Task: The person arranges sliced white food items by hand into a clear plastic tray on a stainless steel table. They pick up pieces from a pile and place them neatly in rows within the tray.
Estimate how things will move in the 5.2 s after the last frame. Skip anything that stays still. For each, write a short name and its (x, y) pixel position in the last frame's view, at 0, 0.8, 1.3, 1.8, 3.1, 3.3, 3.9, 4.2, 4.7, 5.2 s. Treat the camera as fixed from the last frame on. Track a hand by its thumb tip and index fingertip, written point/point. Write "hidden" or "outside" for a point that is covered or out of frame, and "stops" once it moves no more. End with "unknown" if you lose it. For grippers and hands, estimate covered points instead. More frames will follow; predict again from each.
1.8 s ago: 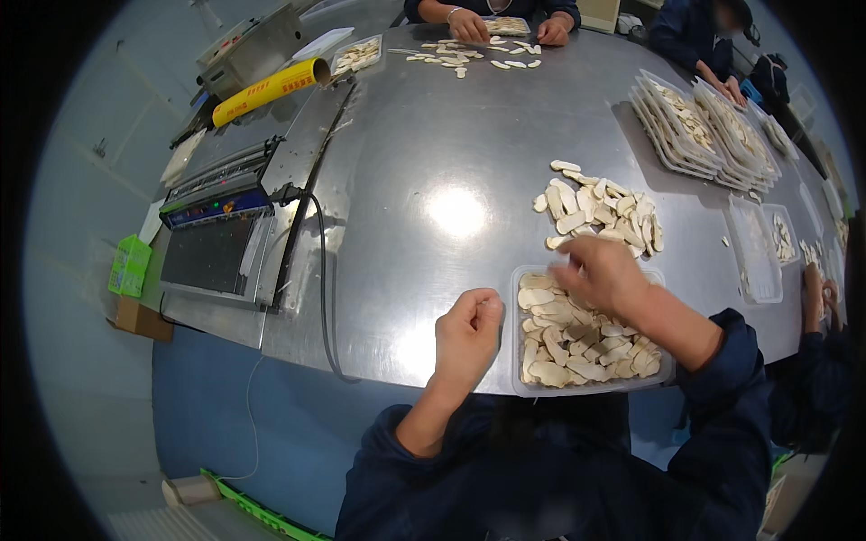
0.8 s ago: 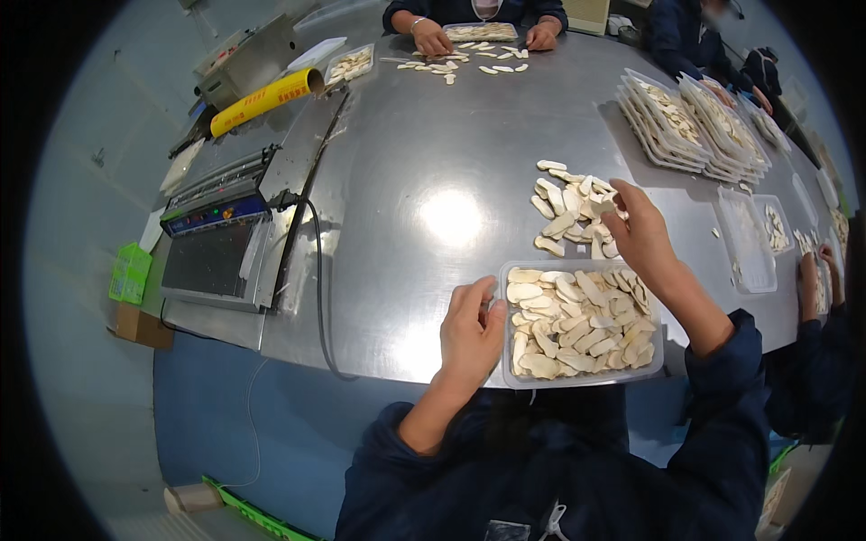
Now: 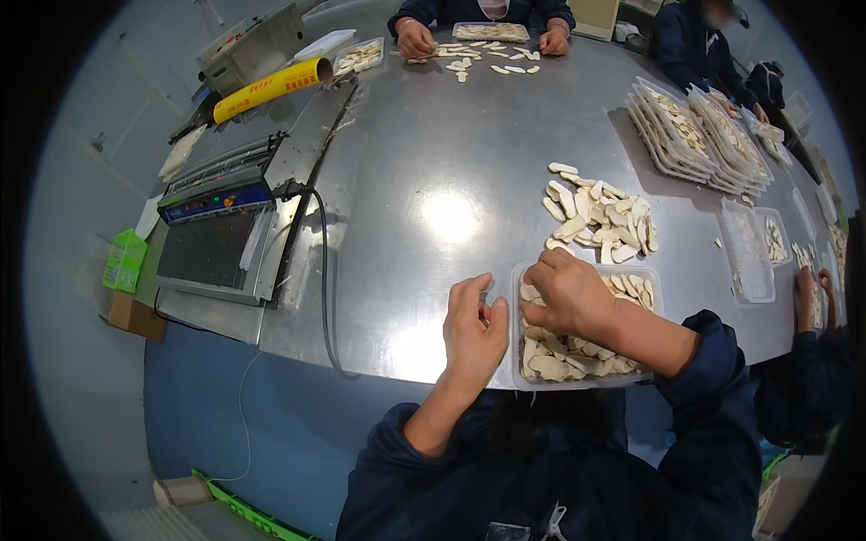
white food slice: hidden hidden hidden hidden hidden hidden (537, 322) (540, 292) stops
left hand: (500, 301)/(489, 278) (522, 303)/(503, 272) (524, 302)/(502, 272) (517, 295)/(504, 273) (503, 298)/(498, 289) (502, 297)/(497, 288) (528, 325)/(532, 337) (503, 307)/(503, 307) (518, 300)/(510, 284) (520, 298)/(514, 293)
right hand: (530, 305)/(535, 282) (566, 296)/(565, 296) (551, 302)/(563, 298) (548, 299)/(557, 291) (612, 227)/(615, 223) (616, 215)/(618, 212) (557, 337)/(556, 316) (557, 314)/(561, 303) (558, 295)/(556, 276) (556, 305)/(555, 284)

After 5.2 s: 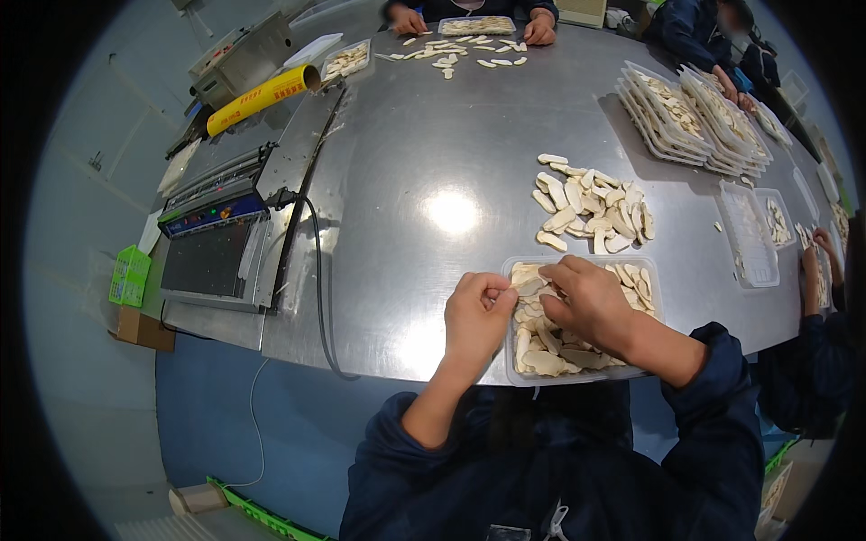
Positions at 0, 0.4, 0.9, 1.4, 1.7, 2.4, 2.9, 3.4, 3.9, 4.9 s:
white food slice: (530, 287) (534, 319) (532, 296) (537, 291) stops
white food slice: hidden hidden hidden hidden hidden hidden hidden (542, 219) (544, 321) (483, 287)
left hand: (514, 293)/(508, 288) (516, 319)/(516, 316) (499, 295)/(496, 289) (509, 326)/(503, 312) (521, 329)/(519, 316) (516, 327)/(509, 316) (512, 321)/(507, 309) (506, 303)/(507, 295) (525, 321)/(530, 329) (468, 280)/(463, 269)
right hand: (550, 299)/(548, 277) (554, 331)/(550, 312) (549, 313)/(545, 292) (662, 259)/(662, 256) (616, 229)/(617, 227) (587, 219)/(586, 214) (551, 214)/(561, 213) (558, 227)/(561, 226) (562, 333)/(563, 319) (566, 194)/(574, 190)

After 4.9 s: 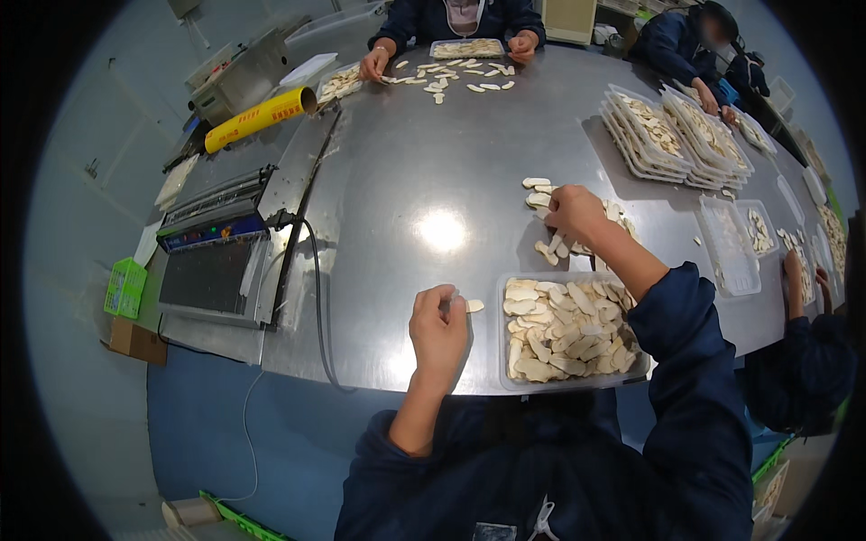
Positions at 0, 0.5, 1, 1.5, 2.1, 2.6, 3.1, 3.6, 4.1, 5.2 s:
white food slice: (471, 306) (468, 306) (468, 306) (467, 305) (523, 342) (523, 322) (515, 342) (522, 349) (520, 327) (521, 322)
white food slice: (541, 200) (530, 332) (522, 320) stops
white food slice: hidden hidden hidden hidden hidden hidden hidden (546, 253) (546, 253) (519, 312)
left hand: (457, 299)/(452, 289) (512, 334)/(513, 339) (487, 316)/(488, 318) (459, 315)/(454, 306) (514, 349)/(514, 334) (489, 330)/(480, 316) (501, 338)/(489, 320) (509, 343)/(508, 352) (488, 325)/(486, 324) (496, 327)/(500, 333)
right hand: (549, 216)/(557, 211) (531, 345)/(536, 332) (537, 337)/(540, 321) (579, 309)/(580, 292) (543, 363)/(544, 354) (544, 337)/(547, 328) (525, 355)/(539, 347) (533, 358)/(538, 345) (540, 332)/(545, 319) (545, 325)/(541, 320)

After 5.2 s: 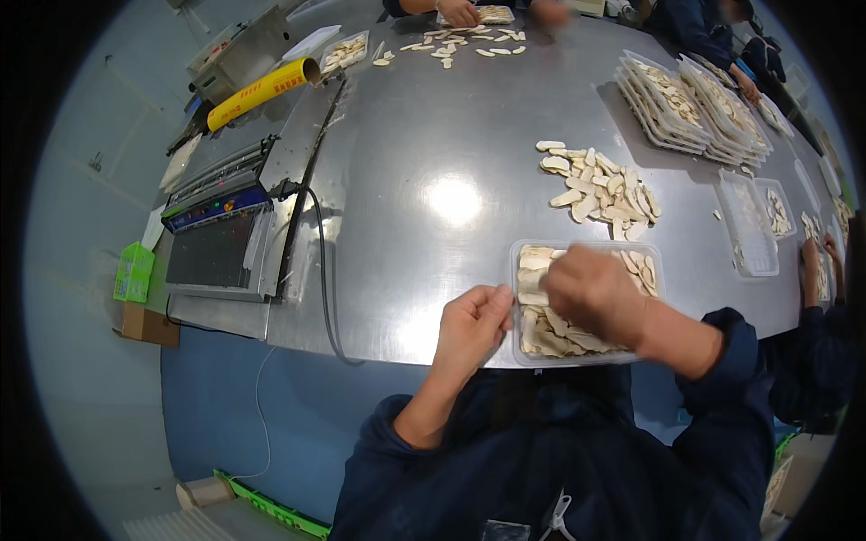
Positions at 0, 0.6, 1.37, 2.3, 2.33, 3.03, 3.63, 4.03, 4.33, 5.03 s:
white food slice: (533, 279) (535, 307) (535, 293) stops
white food slice: hidden hidden (567, 193) (535, 307) stops
white food slice: hidden hidden hidden hidden hidden (564, 153) (544, 344) (536, 321) stops
left hand: (509, 294)/(513, 301) (503, 306)/(500, 305) (510, 301)/(500, 284) (498, 297)/(495, 299) (496, 296)/(493, 297) (490, 281)/(487, 279) (530, 341)/(532, 353) (500, 313)/(499, 316) (488, 280)/(486, 280) (496, 285)/(491, 282)
right hand: (560, 294)/(557, 288) (554, 319)/(554, 305) (576, 197)/(581, 197) (556, 310)/(563, 293) (558, 305)/(563, 287) (574, 165)/(580, 165) (558, 355)/(561, 339) (561, 317)/(564, 299) (570, 180)/(573, 182) (570, 171)/(584, 177)

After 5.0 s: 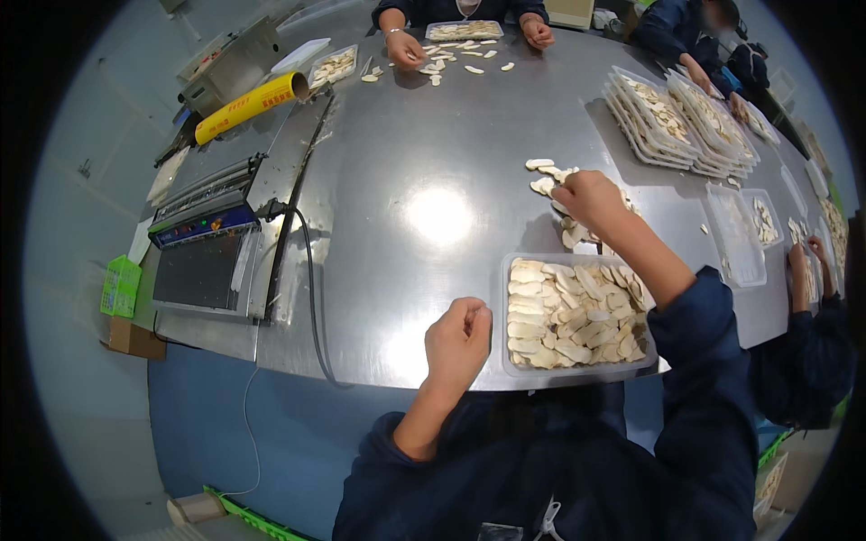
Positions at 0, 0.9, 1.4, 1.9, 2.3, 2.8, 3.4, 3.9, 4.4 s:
white food slice: (547, 185) (526, 369) (527, 365) (521, 353) stops
left hand: (485, 310)/(480, 307) (510, 351)/(519, 363) (502, 354)/(507, 360) (494, 336)/(490, 327) (498, 316)/(495, 307) (487, 329)/(486, 318) (478, 306)/(477, 298) stops
right hand: (558, 193)/(572, 198) (548, 376)/(543, 362) (539, 381)/(544, 361) (663, 319)/(666, 313) (656, 322)/(650, 326) (650, 322)/(649, 317) (613, 237)/(628, 241) (576, 205)/(582, 203) (671, 246)/(671, 257)

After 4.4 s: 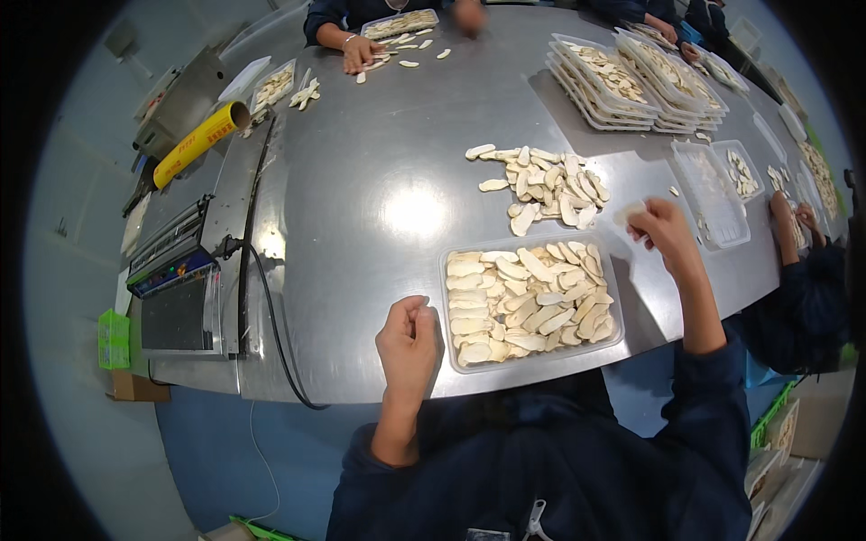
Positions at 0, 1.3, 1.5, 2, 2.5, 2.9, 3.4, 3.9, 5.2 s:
white food slice: (628, 215) (487, 252) stops
white food slice: hidden (472, 151) (472, 151) (472, 151) (480, 152) (467, 287) (499, 260) (492, 263) (492, 263)
white food slice: hidden hidden hidden hidden hidden (518, 218) (518, 218) (518, 218) (498, 308)
left hand: (426, 309)/(424, 302) (424, 310)/(422, 303) (425, 312)/(421, 304) (425, 310)/(424, 303) (430, 311)/(428, 303) (446, 303)/(452, 301) (438, 293)/(446, 292) (410, 307)/(412, 305) (477, 314)/(485, 320)
right hand: (632, 215)/(634, 225) (512, 260)/(511, 246) (524, 241)/(525, 231) (493, 175)/(491, 167) (489, 148)/(492, 147) (488, 283)/(491, 280) (520, 271)/(521, 255) (521, 257)/(519, 239) (523, 320)/(520, 299)

